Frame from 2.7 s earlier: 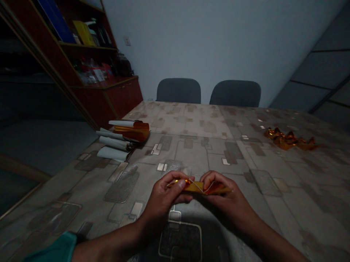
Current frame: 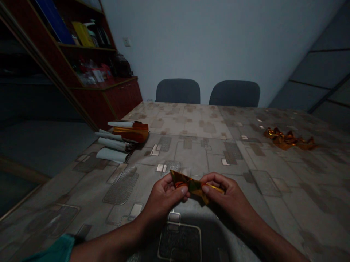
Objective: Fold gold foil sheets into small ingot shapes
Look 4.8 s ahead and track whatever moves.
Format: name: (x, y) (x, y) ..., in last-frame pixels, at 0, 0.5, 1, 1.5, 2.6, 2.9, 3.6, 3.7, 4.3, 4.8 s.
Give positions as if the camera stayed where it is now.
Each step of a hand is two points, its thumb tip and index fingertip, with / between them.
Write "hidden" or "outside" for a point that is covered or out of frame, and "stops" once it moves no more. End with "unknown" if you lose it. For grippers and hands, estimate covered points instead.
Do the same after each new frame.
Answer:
partly folded gold foil sheet: (195, 187) (194, 187) (194, 187) (195, 186) (197, 187) (197, 187) (193, 187) (193, 187) (206, 205) (202, 220)
left hand: (190, 186)/(187, 183) (190, 186)/(188, 182) (191, 186)/(186, 183) (189, 186)/(182, 185) (192, 188)/(185, 186) (192, 187)/(184, 187) (188, 180)/(181, 178) (189, 181)/(176, 178) (192, 197)/(193, 201) (199, 231)/(207, 231)
right hand: (200, 187)/(201, 188) (200, 188)/(200, 188) (200, 187)/(201, 185) (204, 183)/(201, 183) (201, 185)/(203, 183) (200, 184)/(203, 188) (199, 191)/(197, 186) (199, 189)/(198, 183) (201, 197)/(202, 200) (203, 209)/(203, 211)

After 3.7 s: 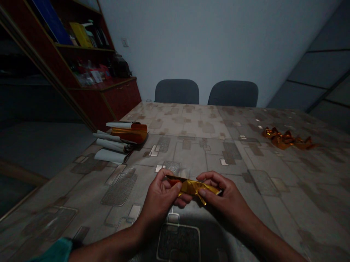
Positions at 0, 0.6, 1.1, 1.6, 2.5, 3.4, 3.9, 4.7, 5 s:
partly folded gold foil sheet: (192, 188) (205, 205) (201, 221) (198, 195) (196, 182) (198, 182) (188, 186) stops
left hand: (187, 182)/(175, 179) (190, 198)/(192, 201) (198, 231)/(206, 232) (192, 211)/(203, 213) (192, 201)/(198, 202) (192, 202)/(197, 206) (189, 183)/(187, 185) (194, 195)/(196, 193) (194, 195)/(195, 192)
right hand: (198, 190)/(196, 184) (199, 198)/(201, 200) (201, 210)/(202, 212) (203, 184)/(199, 189) (199, 196)/(191, 178) (203, 188)/(207, 184) (205, 192)/(196, 189) (197, 196)/(200, 196) (197, 196)/(201, 201)

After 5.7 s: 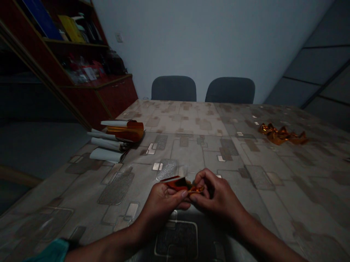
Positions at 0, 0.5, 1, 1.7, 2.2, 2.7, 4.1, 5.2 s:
partly folded gold foil sheet: (185, 186) (183, 185) (181, 183) (181, 182) (181, 182) (185, 186) (189, 202) (193, 191)
left hand: (194, 192)/(195, 189) (190, 188)/(189, 186) (189, 184)/(189, 184) (188, 184)/(187, 187) (189, 184)/(189, 182) (190, 189)/(182, 190) (186, 201)/(184, 205) (187, 189)/(181, 191)
right hand: (191, 197)/(195, 189) (191, 197)/(197, 195) (191, 194)/(195, 191) (192, 190)/(196, 191) (193, 190)/(196, 192) (192, 197)/(193, 195) (203, 196)/(202, 200) (207, 193)/(206, 194)

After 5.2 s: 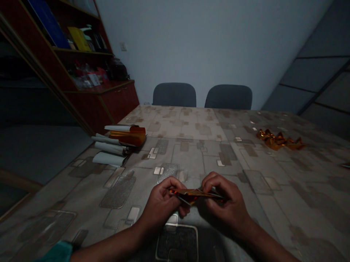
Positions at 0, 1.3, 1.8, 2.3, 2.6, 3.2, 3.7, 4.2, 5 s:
partly folded gold foil sheet: (194, 195) (187, 173) (190, 185) (191, 194) (193, 190) (191, 194) stops
left hand: (188, 193)/(181, 195) (188, 196)/(187, 179) (189, 196)/(182, 190) (187, 204)/(189, 202) (194, 197)/(186, 192) (188, 193)/(184, 192) (191, 205)/(190, 201) (191, 200)/(191, 197) (190, 195)/(188, 189)
right hand: (207, 197)/(206, 197) (194, 202)/(186, 185) (206, 185)/(198, 169) (193, 199)/(194, 199) (194, 193)/(200, 196) (206, 198)/(192, 193) (194, 200)/(196, 204) (196, 196)/(197, 205) (200, 200)/(195, 201)

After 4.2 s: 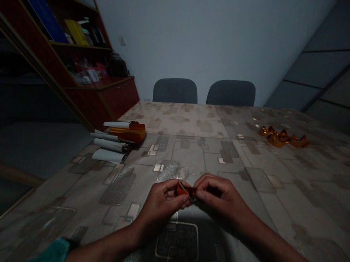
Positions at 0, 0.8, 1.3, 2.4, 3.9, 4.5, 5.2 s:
left hand: (191, 198)/(191, 194) (190, 193)/(189, 187) (193, 203)/(195, 197) (191, 199)/(190, 187) (193, 204)/(198, 193) (191, 202)/(194, 193) (191, 203)/(195, 192)
right hand: (197, 193)/(198, 203) (201, 198)/(195, 199) (198, 196)/(200, 204) (196, 194)/(196, 203) (192, 197)/(193, 207) (196, 200)/(198, 206) (194, 203)/(195, 207)

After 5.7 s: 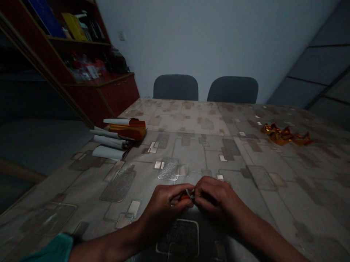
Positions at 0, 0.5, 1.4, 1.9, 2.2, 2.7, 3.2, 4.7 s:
partly folded gold foil sheet: (189, 195) (191, 194) (191, 191) (191, 191) (191, 190) (193, 188) (195, 184) (194, 184)
left hand: (191, 201)/(198, 194) (191, 198)/(188, 186) (191, 194)/(185, 186) (191, 195)/(185, 189) (192, 197)/(186, 184) (188, 190)/(184, 190) (188, 185)/(182, 176) (191, 183)/(188, 186)
right hand: (196, 197)/(198, 205) (197, 200)/(198, 196) (194, 197)/(195, 198) (195, 197)/(194, 201) (195, 195)/(193, 196) (197, 191)/(195, 193) (200, 187)/(198, 189) (199, 189)/(198, 188)

